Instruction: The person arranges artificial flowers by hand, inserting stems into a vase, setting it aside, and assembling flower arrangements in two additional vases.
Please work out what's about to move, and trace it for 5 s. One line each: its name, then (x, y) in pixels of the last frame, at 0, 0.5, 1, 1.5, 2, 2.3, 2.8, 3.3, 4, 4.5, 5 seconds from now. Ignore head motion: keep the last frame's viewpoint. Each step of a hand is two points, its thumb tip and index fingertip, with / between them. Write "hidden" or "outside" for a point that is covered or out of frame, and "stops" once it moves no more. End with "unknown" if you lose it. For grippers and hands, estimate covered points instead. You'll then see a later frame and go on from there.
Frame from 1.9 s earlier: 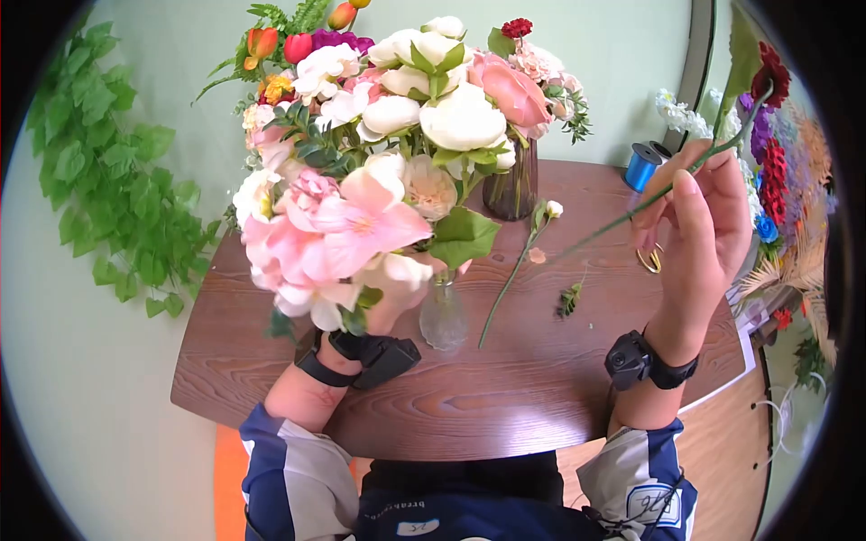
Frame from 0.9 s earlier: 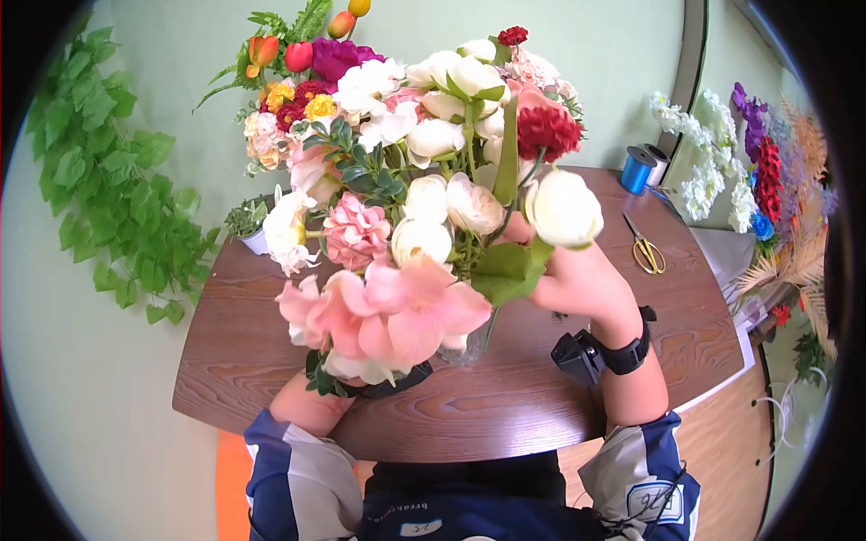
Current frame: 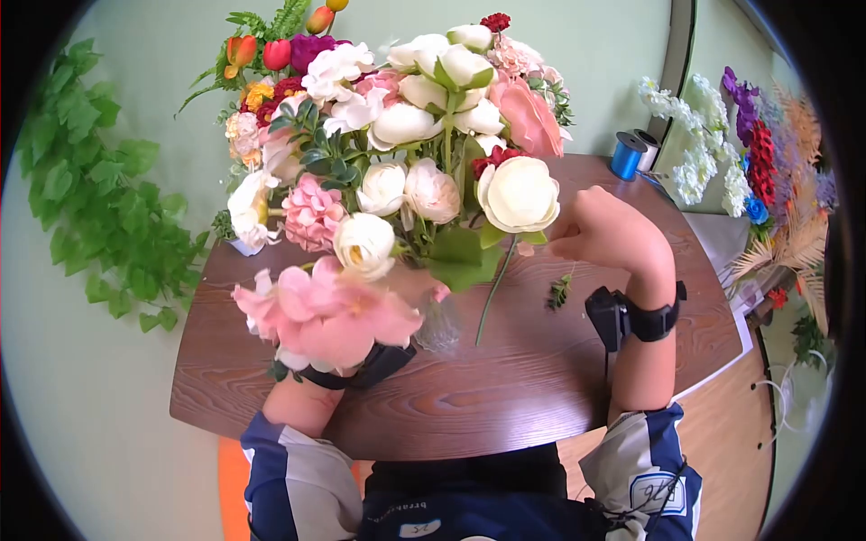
pink and white flower bouquet: (395, 196) (387, 185) (391, 188) (388, 188) (402, 192) (400, 193) (404, 179) (399, 191) (402, 183) (400, 191) (384, 188)
small clear ribbed glass vase: (440, 327) (433, 313) (438, 316) (440, 326) (453, 329) stops
dark red carnation stem: (492, 162) (474, 142) (488, 146) (496, 146) (504, 146) (504, 142) hidden hidden hidden (548, 136) (549, 159)
pale blush peony stem with bud: (505, 266) (517, 244) (531, 230) (641, 157) hidden (727, 135) (731, 150) (655, 141) (637, 146) (595, 136) (479, 112)
left hand: (460, 265)/(443, 264) (451, 251)/(436, 252) (459, 256)/(452, 255) (430, 299)/(419, 301) (422, 289)/(424, 296) (411, 276)/(423, 287) (435, 228)/(465, 251) (487, 265)/(472, 268) (465, 274)/(465, 273) (470, 266)/(496, 250) (447, 259)/(465, 241)
right hand: (555, 252)/(563, 243) (511, 260)/(521, 259) (532, 250)/(538, 253) (627, 168)/(621, 178) (630, 216)/(624, 200) (554, 211)/(557, 202) (599, 186)/(592, 176) (563, 190)/(560, 186) (568, 185)/(563, 187) (525, 186)/(517, 187) (482, 247)/(482, 252)

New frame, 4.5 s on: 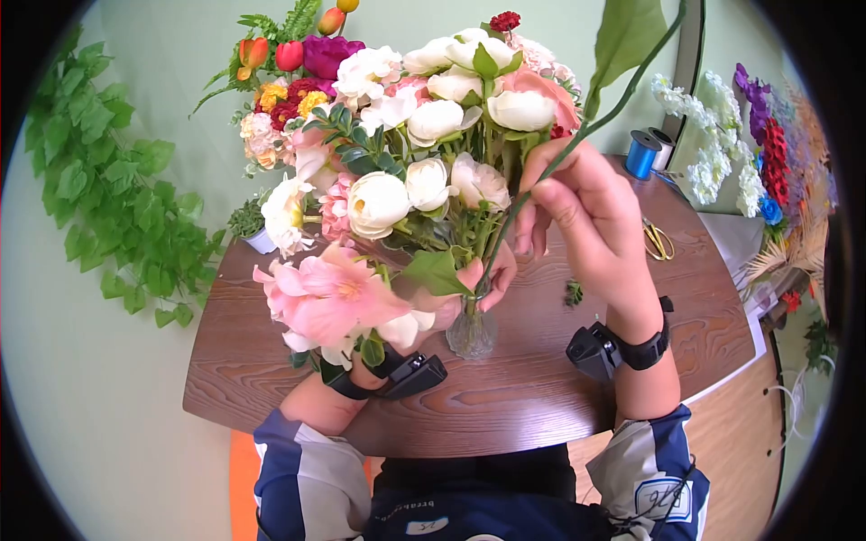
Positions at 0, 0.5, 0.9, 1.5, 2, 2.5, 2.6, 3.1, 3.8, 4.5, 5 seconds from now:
small clear ribbed glass vase: (471, 327) (471, 328) (472, 328) (471, 327) (471, 327) (471, 326) (471, 327) (468, 326) (459, 319) (445, 303) (447, 308)
dark red carnation stem: (559, 134) (561, 157) (578, 172) (583, 166) (586, 162) (579, 176) (584, 168) (573, 159) (507, 132) (462, 102) (457, 99)
pale blush peony stem with bud: (589, 128) (482, 111) (559, 125) (545, 198) (528, 190) (526, 203) (533, 188) (521, 184) (518, 184) (503, 102) (499, 97)
left hand: (481, 264)/(508, 248) (460, 257)/(478, 239) (459, 254)/(482, 234) (455, 258)/(478, 235) (451, 259)/(477, 231) (452, 257)/(486, 230) (452, 253)/(488, 230) (445, 236)/(491, 222) (418, 263)/(439, 249) (464, 229)/(459, 205) (481, 238)/(468, 210)
right hand: (534, 183)/(526, 185) (493, 245)/(493, 250) (496, 234)/(510, 235) (488, 267)/(500, 269) (493, 246)/(515, 248) (493, 260)/(502, 264) (500, 255)/(514, 259) (493, 243)/(513, 245) (512, 240)/(488, 215) (549, 157)/(550, 133) (518, 182)/(526, 152)

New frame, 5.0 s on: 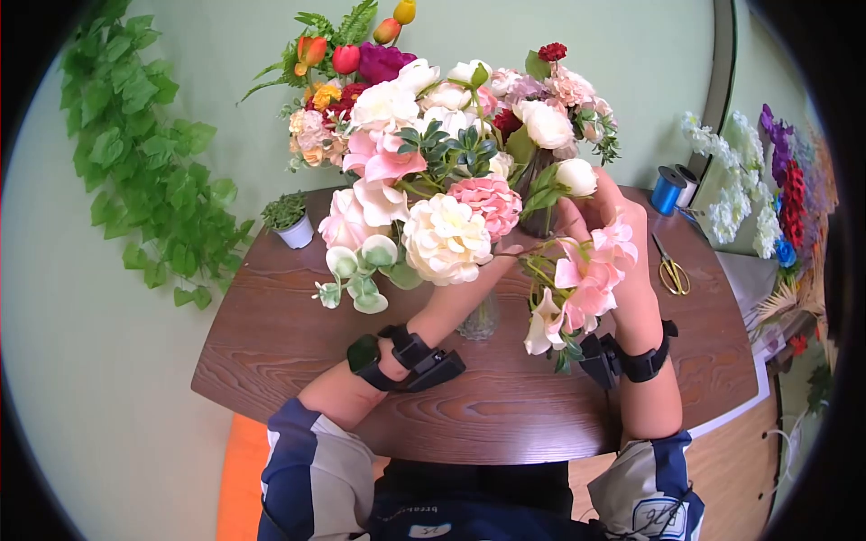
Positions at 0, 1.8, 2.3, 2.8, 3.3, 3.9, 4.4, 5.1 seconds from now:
pink and white flower bouquet: (457, 192) (473, 201) (464, 200) (473, 197) (518, 181) (504, 197) (490, 198) (504, 198)
small clear ribbed glass vase: (476, 319) (478, 323) (476, 317) (493, 322) (499, 322) (506, 321) stops
dark red carnation stem: (506, 123) (508, 127) (503, 125) (527, 127) (534, 126) (543, 124) (548, 124) (553, 127)
pale blush peony stem with bud: (544, 126) (550, 131) (541, 128) (564, 133) (561, 114) (577, 123) (578, 123) (586, 126)
left hand: (515, 257)/(505, 229) (493, 270)/(480, 238) (496, 255)/(491, 236) (505, 274)/(516, 264) (518, 261)/(520, 269) (524, 255)/(522, 277) (513, 275)/(525, 272) (536, 266)/(533, 262)
right hand: (559, 208)/(568, 181) (593, 268)/(595, 271) (579, 257)/(587, 256) (561, 249)/(561, 246) (561, 277)/(565, 252) (588, 256)/(589, 234) (638, 250)/(639, 228) (621, 272)/(596, 259)

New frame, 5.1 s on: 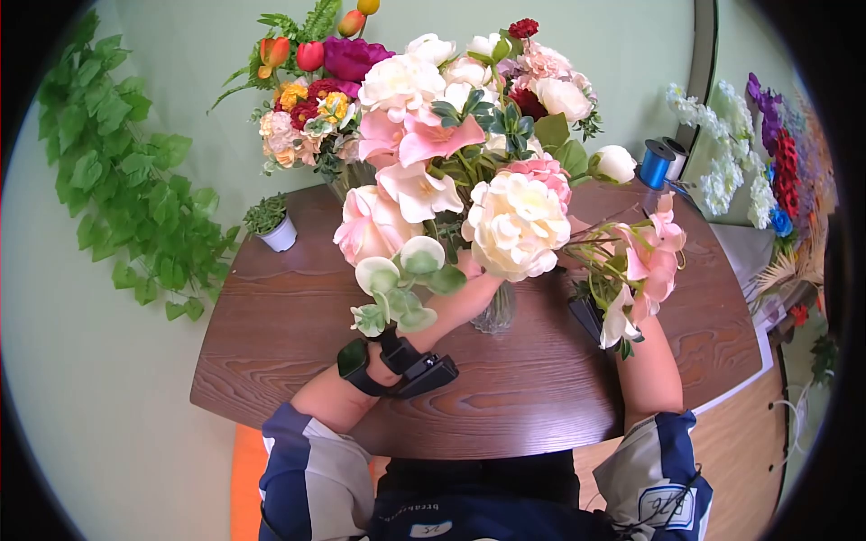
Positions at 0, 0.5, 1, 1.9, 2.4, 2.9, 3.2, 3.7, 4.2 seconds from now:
pink and white flower bouquet: (480, 183) (480, 182) (481, 181) (484, 182) (488, 181) (501, 186) (502, 188) (499, 187) (509, 190)
left hand: (519, 251)/(516, 247) (515, 253)/(513, 252) (520, 276)/(510, 278) (519, 267)/(511, 280) (510, 264)/(511, 281) (501, 260)/(511, 285) (518, 274)/(517, 288) (514, 272)/(519, 286) (486, 289)/(490, 295)
right hand: (613, 251)/(585, 239) (600, 220)/(569, 216) unknown

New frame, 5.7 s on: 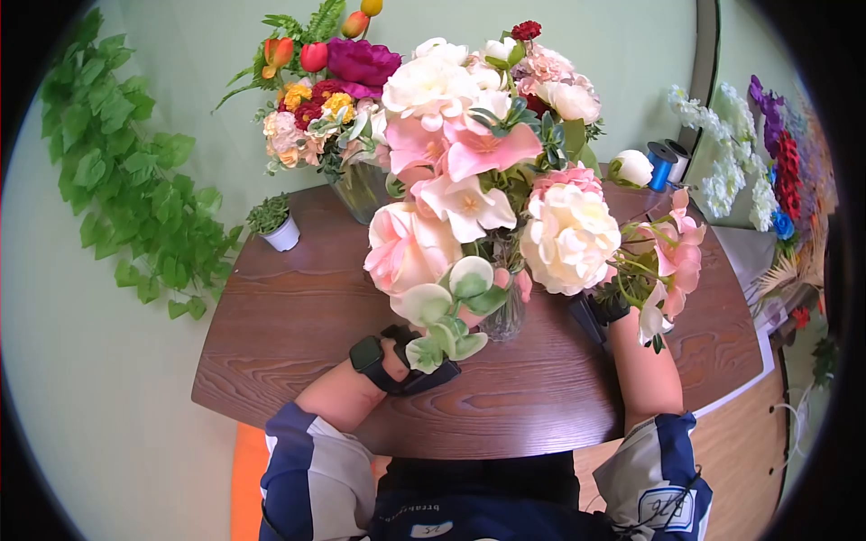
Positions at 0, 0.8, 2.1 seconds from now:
left hand: (491, 282)/(500, 291) (513, 275)/(517, 290) (503, 270)/(515, 291)

